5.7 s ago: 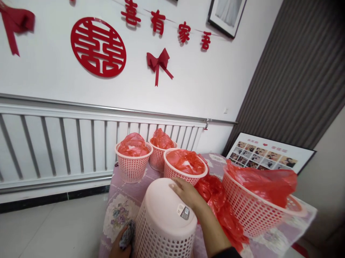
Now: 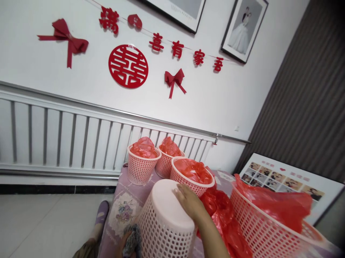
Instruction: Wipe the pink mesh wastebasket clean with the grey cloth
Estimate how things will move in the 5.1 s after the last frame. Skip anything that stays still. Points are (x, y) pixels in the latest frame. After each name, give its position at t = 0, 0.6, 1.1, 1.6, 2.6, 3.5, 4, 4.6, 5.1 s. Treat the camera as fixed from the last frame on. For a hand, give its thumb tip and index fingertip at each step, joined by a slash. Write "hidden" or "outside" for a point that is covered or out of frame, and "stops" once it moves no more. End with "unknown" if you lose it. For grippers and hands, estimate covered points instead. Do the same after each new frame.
grey cloth: hidden (137, 230) (144, 219) (127, 234) (131, 240) (130, 243) (141, 222) (143, 229) (142, 222)
pink mesh wastebasket without liner: (166, 221) (167, 219) (170, 221) (165, 223) (167, 226) (166, 226) (169, 226) stops

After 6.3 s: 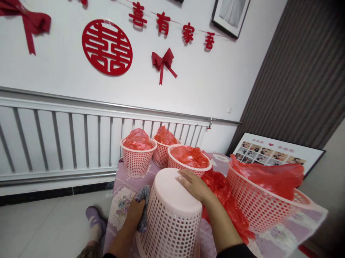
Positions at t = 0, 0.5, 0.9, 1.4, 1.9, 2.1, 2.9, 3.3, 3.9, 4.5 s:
grey cloth: (143, 203) (140, 222) (157, 184) (169, 168) (161, 176) (155, 185) (149, 219) (136, 228) (137, 211) hidden
pink mesh wastebasket without liner: (171, 213) (173, 213) (172, 213) (172, 214) (172, 217) (173, 220) (178, 220) (174, 221) (174, 218) (173, 210)
left hand: (143, 199)/(146, 199) (140, 225)/(140, 214) (155, 186)/(156, 172) (170, 169)/(168, 165) (158, 181)/(164, 173) (153, 188)/(155, 176) (146, 227)/(142, 212) (134, 240)/(132, 223) (135, 213)/(138, 199) unknown

